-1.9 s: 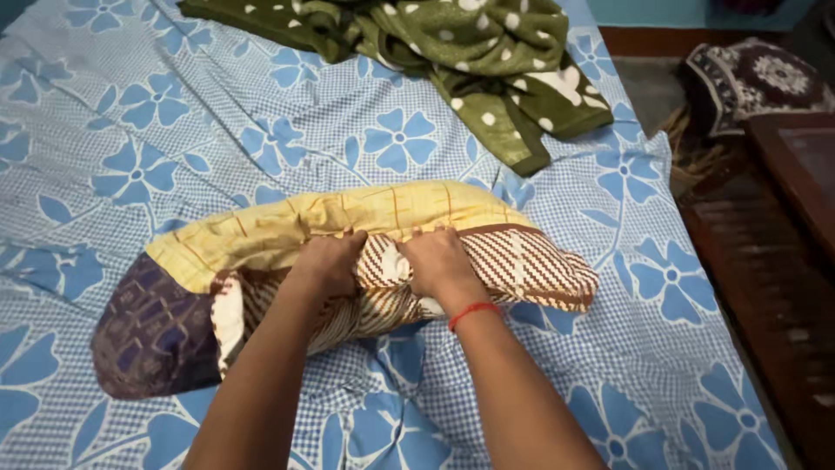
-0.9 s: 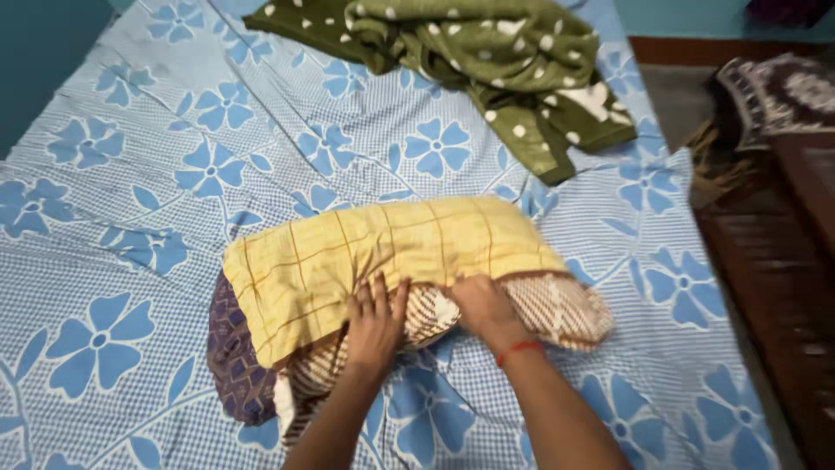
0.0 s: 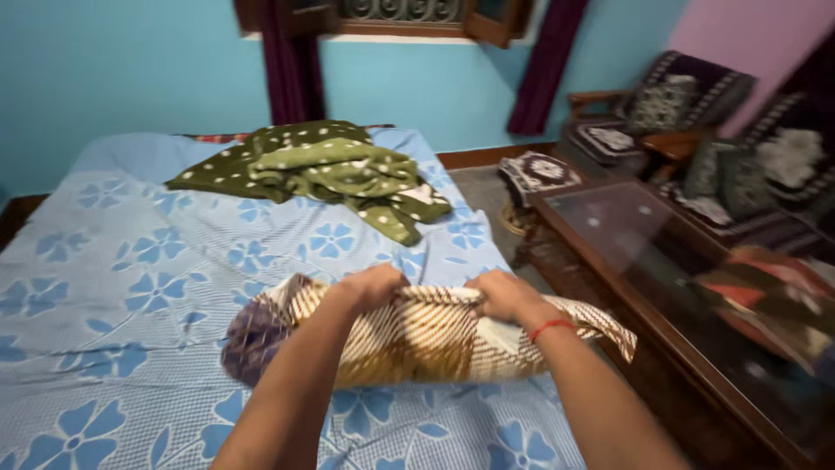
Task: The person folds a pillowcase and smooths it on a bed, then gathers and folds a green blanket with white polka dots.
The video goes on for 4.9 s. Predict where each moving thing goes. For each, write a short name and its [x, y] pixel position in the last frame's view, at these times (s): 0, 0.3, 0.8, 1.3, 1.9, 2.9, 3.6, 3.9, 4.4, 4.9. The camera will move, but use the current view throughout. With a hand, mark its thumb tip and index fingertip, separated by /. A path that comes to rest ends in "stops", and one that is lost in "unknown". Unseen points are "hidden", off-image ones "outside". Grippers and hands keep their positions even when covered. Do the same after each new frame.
pillow in yellow and brown striped pillowcase: [411, 334] [491, 304] [670, 320] [770, 366] [794, 379] [791, 363] [829, 372] [816, 369] [827, 355] [813, 351]
left hand: [392, 298]/[404, 295] [477, 261]/[488, 263] [688, 245]/[702, 238] outside outside outside outside outside outside outside
right hand: [472, 319]/[467, 299] [588, 293]/[586, 276] outside outside outside outside outside outside outside outside

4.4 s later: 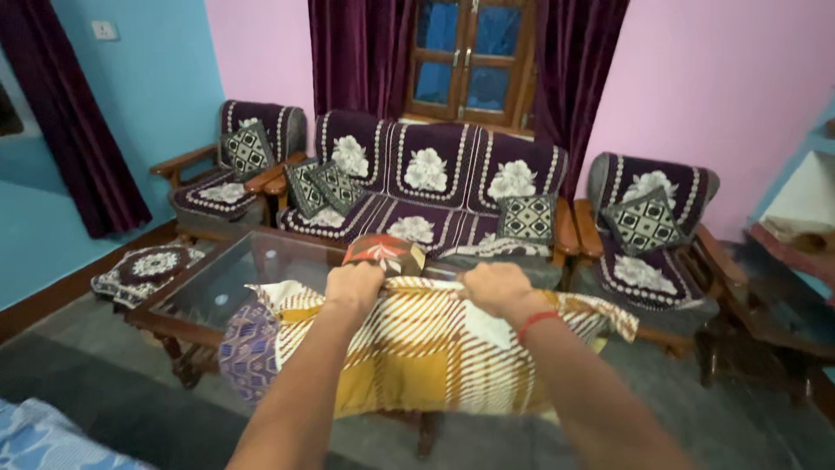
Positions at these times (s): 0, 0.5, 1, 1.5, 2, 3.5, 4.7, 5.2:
pillow in yellow and brown striped pillowcase: [411, 346] [409, 340] [410, 194] [397, 277] [397, 277] [397, 277] hidden hidden
left hand: [373, 282]/[374, 283] [382, 276]/[381, 275] [364, 159]/[366, 154] [337, 173]/[317, 150] [325, 182]/[308, 156] unknown
right hand: [456, 298]/[465, 288] [451, 289]/[463, 286] [445, 153]/[450, 148] [429, 162]/[437, 158] [413, 176]/[419, 170] outside unknown

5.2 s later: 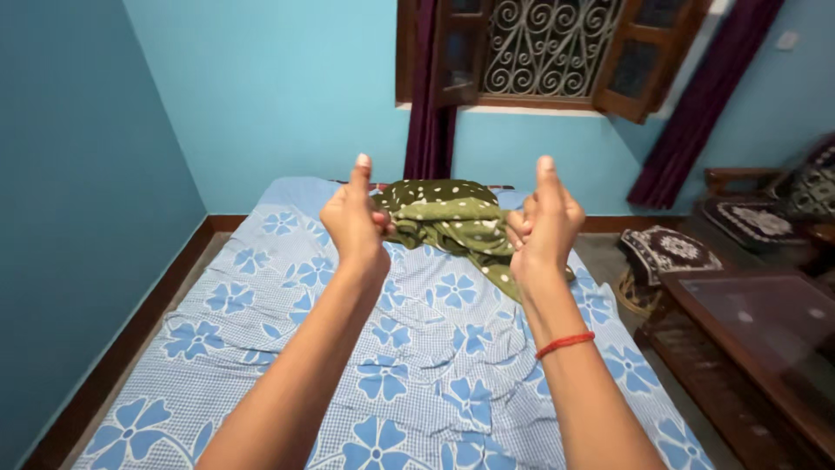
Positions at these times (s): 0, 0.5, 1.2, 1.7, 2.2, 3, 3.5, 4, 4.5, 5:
left hand: [362, 162]/[374, 192] [501, 131]/[488, 111] [462, 115]/[443, 87] [444, 144]/[433, 108] [410, 163]/[415, 125] [463, 109]/[473, 67] [470, 101]/[473, 70] [456, 96]/[468, 74] [488, 102]/[499, 78] [508, 101]/[522, 83]
right hand: [550, 161]/[548, 206] [515, 129]/[494, 113] [476, 111]/[469, 97] [455, 137]/[467, 110] [470, 156]/[475, 137] [536, 112]/[539, 105] [529, 98]/[529, 91] [507, 102]/[509, 93] [528, 99]/[533, 87] [541, 98]/[548, 89]

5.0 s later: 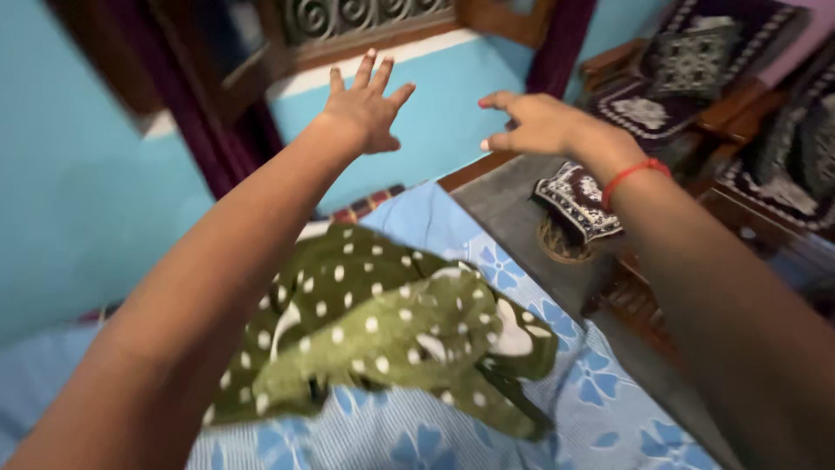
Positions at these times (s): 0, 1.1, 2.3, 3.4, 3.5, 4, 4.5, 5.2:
green blanket with white polka dots: [378, 333] [354, 347] [311, 431] [295, 462] [293, 467] outside outside outside
left hand: [393, 151]/[411, 84] [400, 437]/[389, 388] outside outside outside outside outside outside
right hand: [494, 143]/[492, 96] [412, 420]/[408, 401] outside outside outside outside outside outside

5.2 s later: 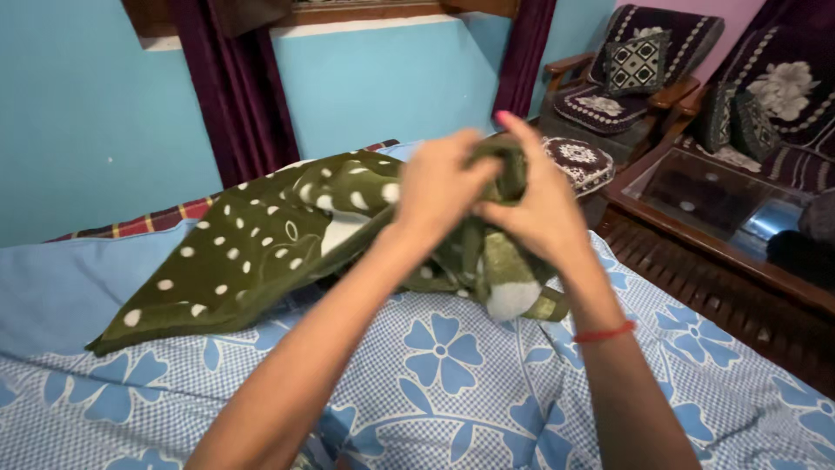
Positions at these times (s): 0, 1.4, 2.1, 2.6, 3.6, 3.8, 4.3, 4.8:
green blanket with white polka dots: [352, 235] [369, 232] [415, 229] [393, 233] [421, 226] [426, 224] [421, 261] [420, 265]
left hand: [493, 165]/[482, 151] [457, 187]/[466, 158] [354, 261]/[355, 246] [463, 169]/[462, 149] [447, 280]/[445, 210] [418, 262]/[419, 241] [362, 117]/[372, 111] [464, 228]/[464, 161]
right hand: [485, 199]/[505, 128] [482, 195]/[495, 174] [547, 180]/[557, 162] [451, 220]/[473, 139] [516, 202]/[530, 177] [522, 201]/[539, 171] [587, 177]/[624, 133] [477, 193]/[489, 174]

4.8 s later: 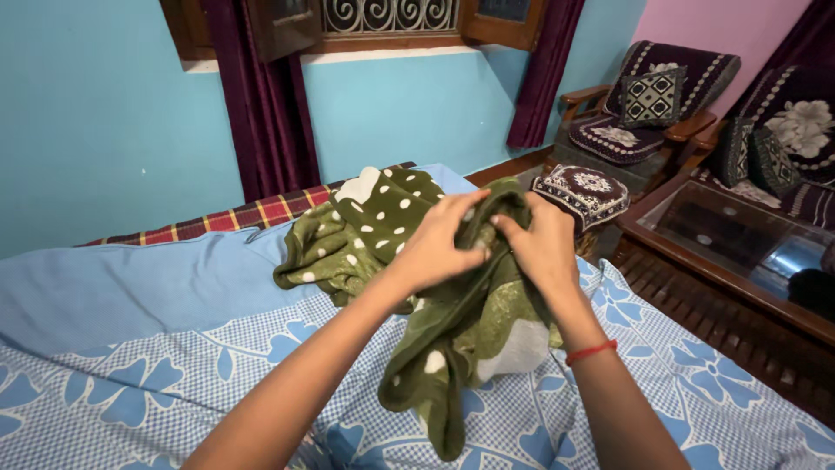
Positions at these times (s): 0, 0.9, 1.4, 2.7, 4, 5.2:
green blanket with white polka dots: [437, 287] [444, 247] [426, 253] [433, 263] [447, 246] outside
left hand: [482, 254]/[484, 189] [483, 218]/[460, 168] [459, 239]/[452, 222] [467, 282]/[452, 251] [484, 271]/[470, 266] outside
right hand: [495, 220]/[507, 202] [461, 203]/[476, 176] [455, 237]/[456, 241] [464, 291]/[467, 287] [492, 294]/[501, 279] outside

